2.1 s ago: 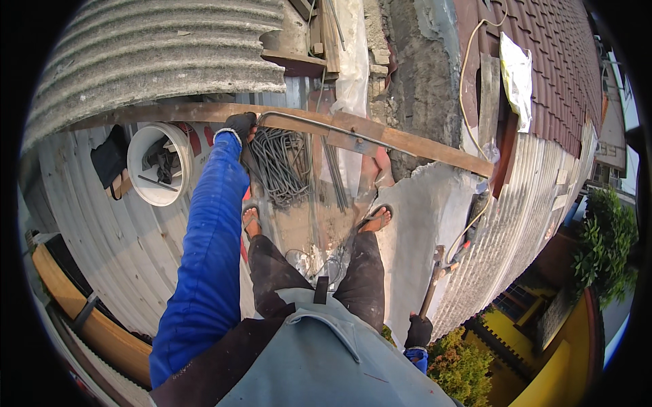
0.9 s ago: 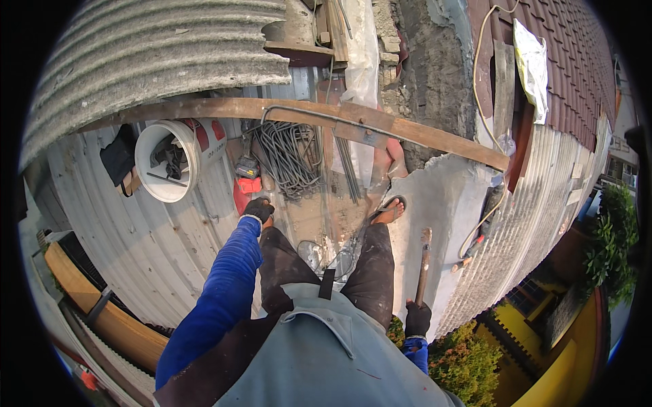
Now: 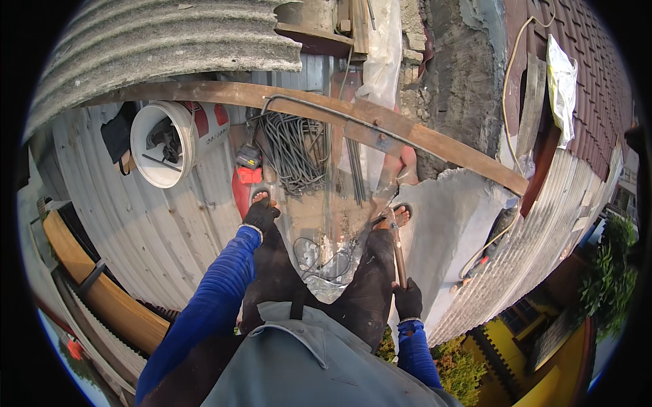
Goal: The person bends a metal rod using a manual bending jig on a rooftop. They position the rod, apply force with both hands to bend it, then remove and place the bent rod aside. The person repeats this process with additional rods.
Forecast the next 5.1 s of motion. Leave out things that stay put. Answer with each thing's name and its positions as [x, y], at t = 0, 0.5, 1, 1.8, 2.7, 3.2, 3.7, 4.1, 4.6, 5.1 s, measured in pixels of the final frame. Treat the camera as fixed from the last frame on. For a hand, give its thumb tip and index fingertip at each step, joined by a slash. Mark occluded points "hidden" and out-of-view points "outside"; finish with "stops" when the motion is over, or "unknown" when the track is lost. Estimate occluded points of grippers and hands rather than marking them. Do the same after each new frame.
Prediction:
rusty steel bending lever: [398, 252] [361, 170] [343, 161] stops
left hand: [278, 208]/[273, 204] [254, 255]/[242, 249] [257, 260]/[247, 253] [258, 258]/[250, 249] [328, 179]/[327, 160] [223, 341]/[201, 331] [229, 398]/[201, 394] [262, 225]/[237, 176] outside [522, 2]/outside
right hand: [395, 282]/[404, 281] [357, 179]/[364, 181] [344, 171]/[349, 172] [347, 196]/[350, 196] [493, 108]/[514, 102] [481, 113]/[500, 101] [479, 115]/[498, 103] [474, 122]/[495, 108] [482, 146]/[505, 129] unknown

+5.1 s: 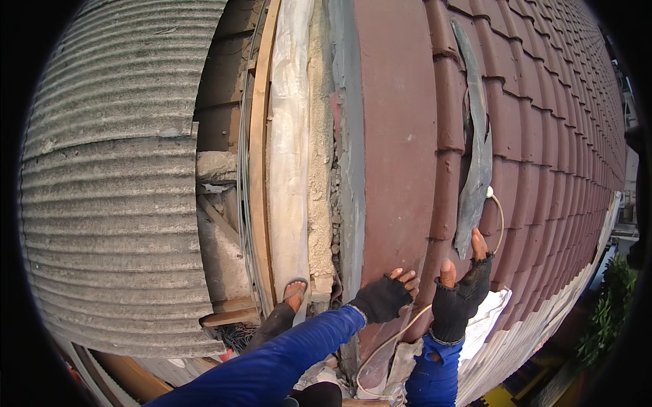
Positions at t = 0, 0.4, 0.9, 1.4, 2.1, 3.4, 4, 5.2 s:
left hand: [405, 307]/[415, 289] [407, 306]/[412, 297] [419, 305]/[425, 293] [264, 341]/[258, 325] [370, 380]/[363, 383] [365, 362]/[381, 373] stops
right hand: [441, 263]/[467, 242] [375, 171]/[405, 145] [383, 166]/[415, 140] [390, 172]/[415, 145] [325, 192]/[334, 168] [267, 326]/[269, 322] [265, 331]/[268, 328] [284, 319]/[281, 315]

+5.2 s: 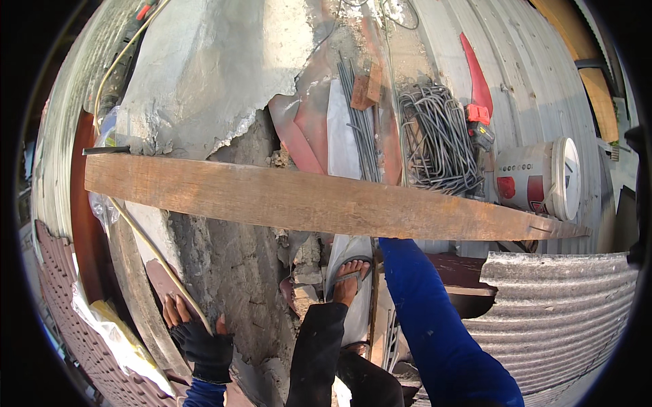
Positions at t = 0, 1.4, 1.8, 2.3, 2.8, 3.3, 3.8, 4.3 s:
rusty bending jig plate: [367, 88] [348, 261] [360, 388] [413, 405] [430, 369] [465, 372] outside outside
left hand: [219, 316]/[175, 296] [236, 321]/[182, 296] [370, 387]/[358, 359] [389, 404]/[386, 388] [399, 371]/[398, 362] [322, 335]/[315, 303] [405, 370]/[397, 348] [443, 332]/[417, 266]
right hand: [369, 201]/[373, 197] [366, 279]/[366, 267] [367, 405]/[395, 372] outside/[465, 348] [432, 387]/[472, 315] [466, 331]/[482, 276] [489, 384]/[511, 295] [482, 354]/[478, 335]

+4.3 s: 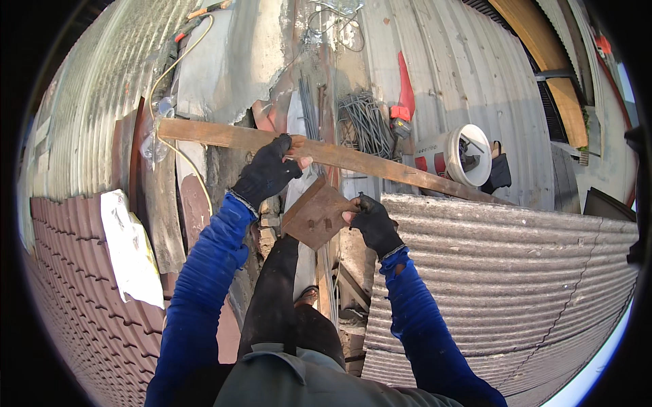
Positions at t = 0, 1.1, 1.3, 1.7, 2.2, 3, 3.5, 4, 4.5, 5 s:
rusty bending jig plate: [318, 213] [318, 153] [319, 152] [319, 152] [319, 152] [319, 152] [319, 152] hidden hidden hidden
left hand: [300, 166]/[297, 152] [253, 267]/[248, 265] [254, 267]/[249, 266] [251, 265]/[246, 263] [263, 297]/[254, 297] [279, 318]/[279, 304] [294, 283]/[296, 262] [374, 224]/[373, 215] [395, 284]/[400, 276] [387, 331]/[390, 324]
right hand: [345, 213]/[346, 208] [334, 168]/[327, 167] [337, 166]/[328, 165] [346, 202]/[341, 200] [351, 331]/[350, 330] [318, 354]/[318, 354] [331, 357]/[332, 354] [284, 392]/[278, 388] [269, 403]/[258, 405] [274, 399]/[262, 401]

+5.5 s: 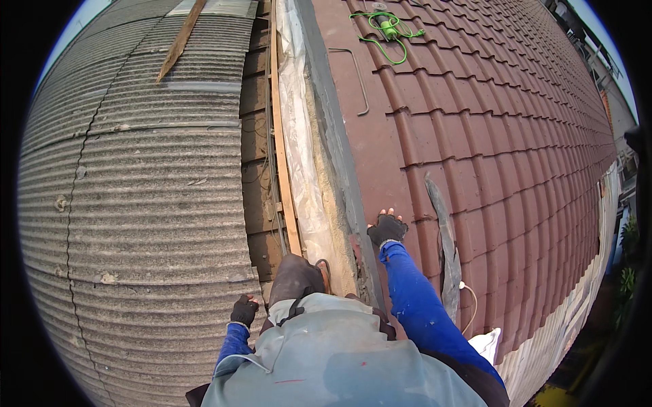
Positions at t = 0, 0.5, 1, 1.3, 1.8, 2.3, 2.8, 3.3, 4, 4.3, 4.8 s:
green angle grinder: [386, 26] [386, 26] [386, 26] [386, 26] [386, 24] [389, 26] [391, 29] [385, 10] outside outside outside
left hand: [256, 303]/[252, 298] [245, 272]/[244, 271] [231, 220]/[231, 219] [233, 205]/[233, 207] [214, 129]/[213, 131] [225, 111]/[223, 116] [229, 103]/[226, 106] [226, 118]/[225, 122] [331, 13]/[333, 6] [341, 23]/[343, 17] [327, 15]/[332, 9]
right hand: [371, 228]/[385, 211] [367, 137]/[371, 141] [370, 87]/[375, 91] [388, 46]/[395, 50] [388, 36]/[412, 30] [389, 39]/[406, 24] [392, 40]/[406, 32] [388, 22]/[402, 16] outside [437, 2]/outside outside

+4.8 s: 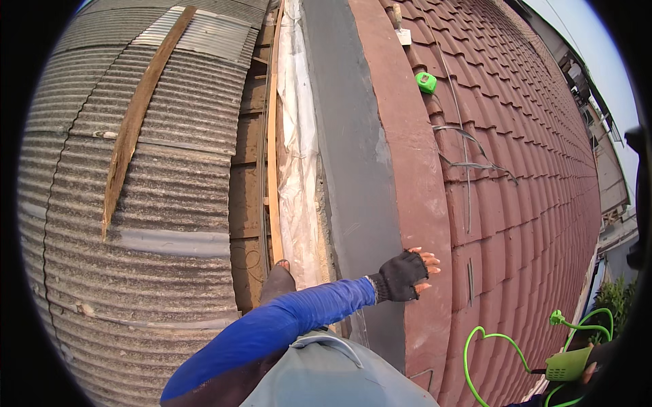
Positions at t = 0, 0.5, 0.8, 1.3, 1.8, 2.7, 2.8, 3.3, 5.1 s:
green angle grinder: [589, 361] [598, 178] [557, 55] outside outside outside outside outside outside
left hand: [422, 283]/[432, 266] [217, 201]/[215, 192] [216, 179]/[214, 173] [206, 185]/[203, 187] [244, 62]/[239, 61] outside outside outside outside
right hand: [577, 342]/[598, 338] [585, 206]/[611, 195] [540, 110]/[566, 96] [452, 29]/[470, 19] outside outside outside outside outside

